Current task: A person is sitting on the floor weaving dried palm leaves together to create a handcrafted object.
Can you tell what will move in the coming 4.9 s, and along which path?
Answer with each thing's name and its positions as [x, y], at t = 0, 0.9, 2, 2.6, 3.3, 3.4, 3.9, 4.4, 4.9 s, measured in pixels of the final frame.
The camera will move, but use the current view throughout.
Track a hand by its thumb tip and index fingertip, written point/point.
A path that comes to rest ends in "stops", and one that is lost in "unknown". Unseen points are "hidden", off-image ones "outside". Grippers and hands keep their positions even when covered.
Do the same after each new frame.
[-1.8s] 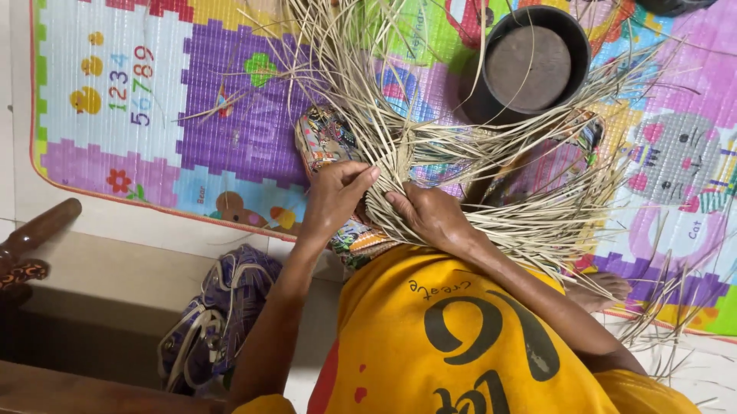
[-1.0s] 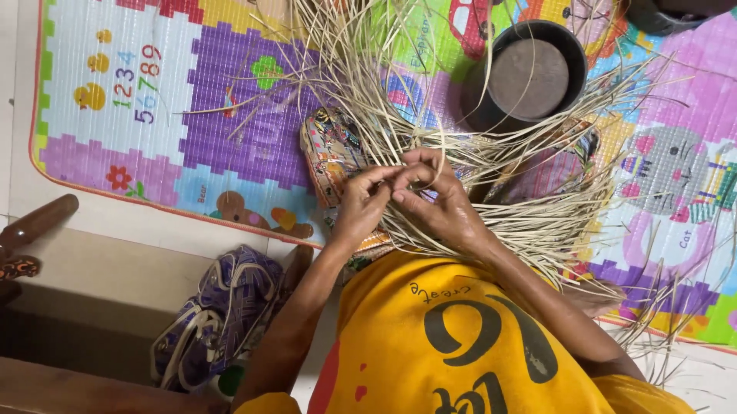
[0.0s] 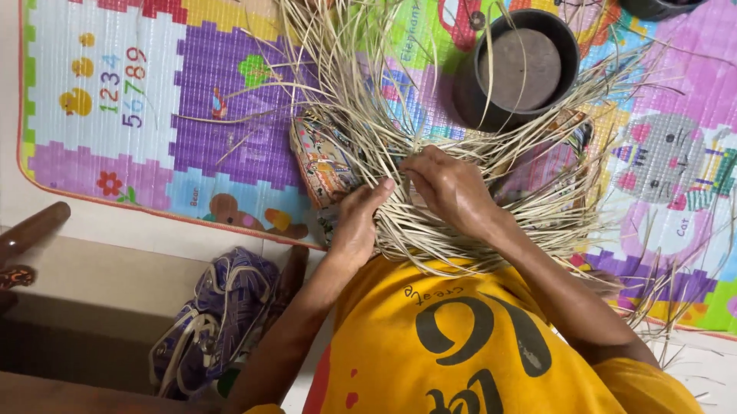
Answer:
left hand: [394, 180]/[388, 195] [424, 178]/[420, 168] [379, 176]/[369, 174] [368, 182]/[373, 184] [375, 187]/[384, 193] [379, 188]/[386, 193] [389, 192]/[392, 199] stops
right hand: [414, 175]/[402, 167] [383, 173]/[389, 174] [400, 202]/[408, 219] [397, 200]/[405, 217] [388, 191]/[390, 187] [392, 202]/[395, 199] [413, 190]/[415, 181] [418, 209]/[416, 205] [408, 207]/[409, 209]

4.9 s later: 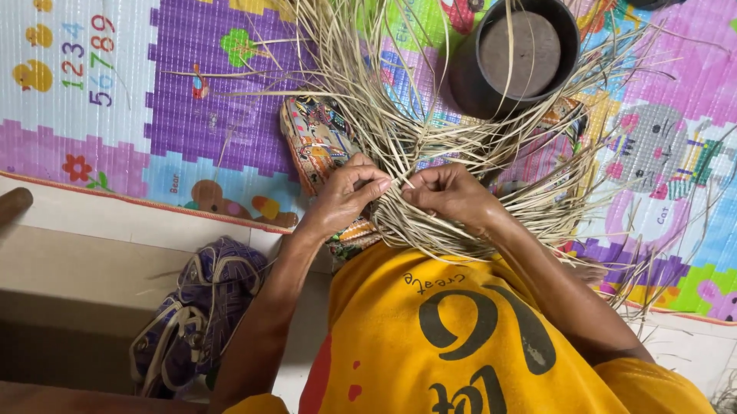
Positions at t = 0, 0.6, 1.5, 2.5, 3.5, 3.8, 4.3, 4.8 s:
dried palm leaf weaving: [398, 173] [401, 173] [410, 169] [413, 170] [408, 162] [407, 162] [408, 166] [410, 157]
left hand: [388, 182]/[393, 189] [392, 183]/[390, 187] [399, 181]/[389, 194] [401, 183]/[389, 195] [386, 174]/[390, 178] [385, 170]/[385, 172] [395, 180]/[396, 187] [388, 170]/[387, 163]
right hand: [405, 198]/[406, 200] [399, 157]/[411, 171] [415, 207]/[423, 219] [416, 217]/[413, 218] [388, 174]/[398, 165] [392, 191]/[401, 186] [397, 145]/[397, 140] [391, 165]/[402, 152]

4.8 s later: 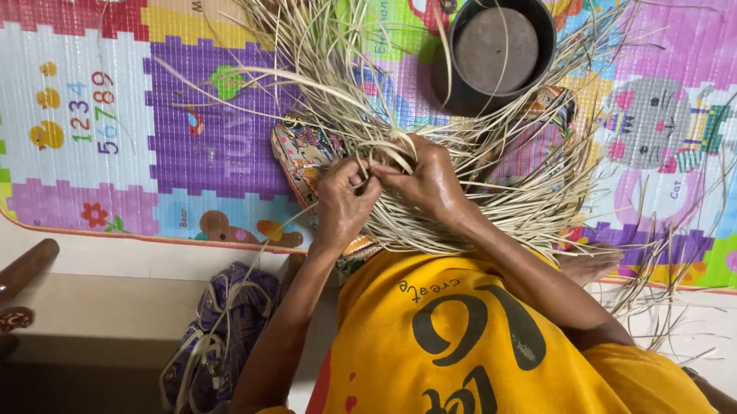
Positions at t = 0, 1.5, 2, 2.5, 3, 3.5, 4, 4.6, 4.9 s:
dried palm leaf weaving: [393, 163] [400, 166] [400, 163] [394, 167] [399, 171] [409, 172] stops
left hand: [375, 178]/[373, 172] [391, 177]/[385, 197] [392, 181]/[385, 188] [381, 178]/[383, 173] [372, 177]/[377, 186] [397, 182]/[391, 192] [400, 181]/[396, 188] [397, 181]/[397, 191] [406, 185]/[391, 200]
right hand: [373, 174]/[384, 160] [400, 211]/[404, 199] [402, 158]/[401, 161] [385, 190]/[390, 172] [418, 179]/[421, 174] [407, 196]/[413, 205] [403, 194]/[411, 204] [409, 181]/[418, 182] [406, 176]/[414, 176]

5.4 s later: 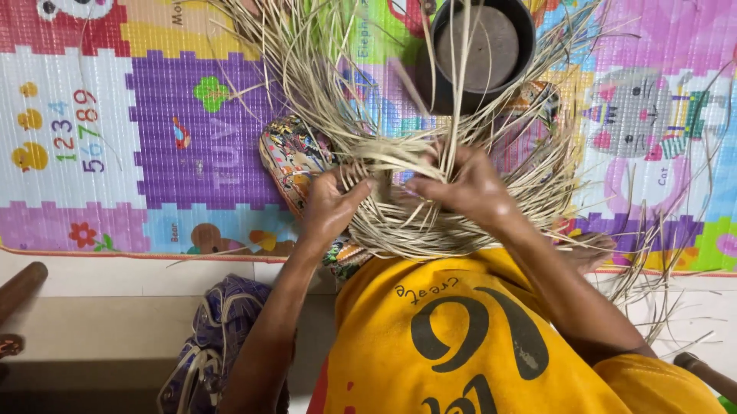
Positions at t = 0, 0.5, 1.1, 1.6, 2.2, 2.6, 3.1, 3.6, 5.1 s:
dried palm leaf weaving: [385, 173] [376, 172] [374, 173] [383, 156] [367, 167] [355, 167] [345, 171] [344, 180] [363, 184]
left hand: [371, 185]/[368, 191] [366, 180]/[362, 179] [353, 170]/[351, 173] [356, 154]/[355, 149] [307, 115]/[304, 120] [216, 151]/[228, 170] [325, 169]/[321, 160] [328, 165]/[321, 161] [331, 174]/[320, 179]
right hand: [413, 193]/[422, 175] [366, 192]/[372, 183] [520, 145]/[518, 139] [547, 118]/[580, 107] [365, 219]/[374, 170] [379, 195]/[358, 184] [354, 211]/[366, 169] [349, 218]/[370, 182] [439, 215]/[447, 170]

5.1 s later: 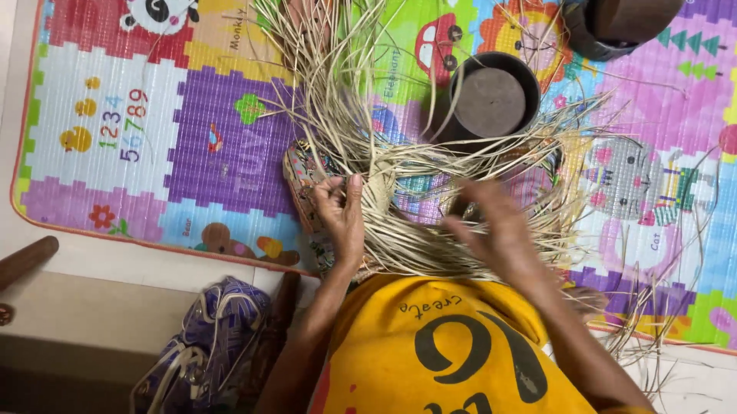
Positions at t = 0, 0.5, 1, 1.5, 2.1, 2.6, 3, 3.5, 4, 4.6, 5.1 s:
dried palm leaf weaving: [380, 189] [378, 191] [386, 193] [389, 194] [388, 174] [393, 177] [386, 182] [376, 185] [374, 191] [374, 181] [379, 186]
left hand: [353, 175]/[342, 179] [366, 187]/[361, 185] [377, 197]/[381, 197] [372, 199]/[369, 196] [387, 190]/[376, 183] [373, 178]/[372, 185] [365, 180]/[366, 167] [356, 181]/[350, 180] [354, 191]/[348, 196] [351, 179]/[359, 186] [358, 188]/[361, 191]
right hand: [447, 224]/[459, 182] [382, 212]/[377, 186] [393, 187]/[381, 172] [397, 189]/[395, 178] [388, 183]/[388, 179] [333, 225]/[338, 226] [353, 180]/[352, 176] [389, 180]/[379, 168] [377, 212]/[385, 187] [377, 195]/[384, 193] [457, 263]/[460, 254]

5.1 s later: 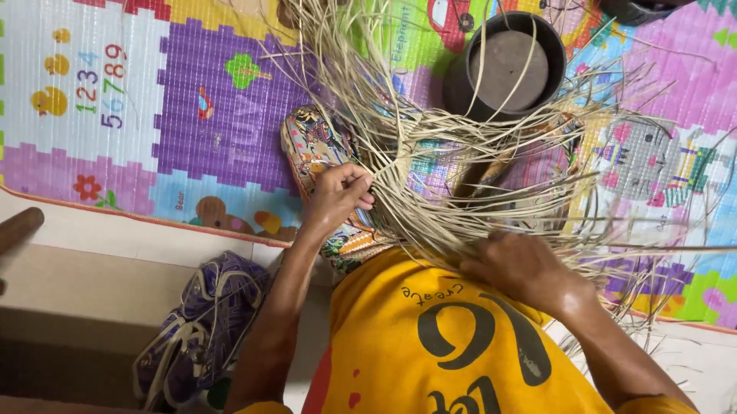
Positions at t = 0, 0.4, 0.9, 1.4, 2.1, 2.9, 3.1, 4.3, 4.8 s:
dried palm leaf weaving: [393, 177] [393, 175] [400, 176] [408, 182] stops
left hand: [369, 178]/[372, 180] [383, 191]/[384, 187] [386, 188]/[392, 184] [397, 190]/[400, 185] [405, 196]/[408, 190] [400, 193]/[400, 189] [398, 193]/[397, 188] [396, 181]/[400, 187] [401, 186]/[401, 192]
right hand: [473, 265]/[476, 255] [386, 184]/[383, 176] [393, 203]/[395, 196] [416, 203]/[421, 202] [431, 198]/[423, 196] [418, 179]/[425, 169] [401, 192]/[404, 179] [417, 203]/[418, 194] [413, 182]/[414, 184]

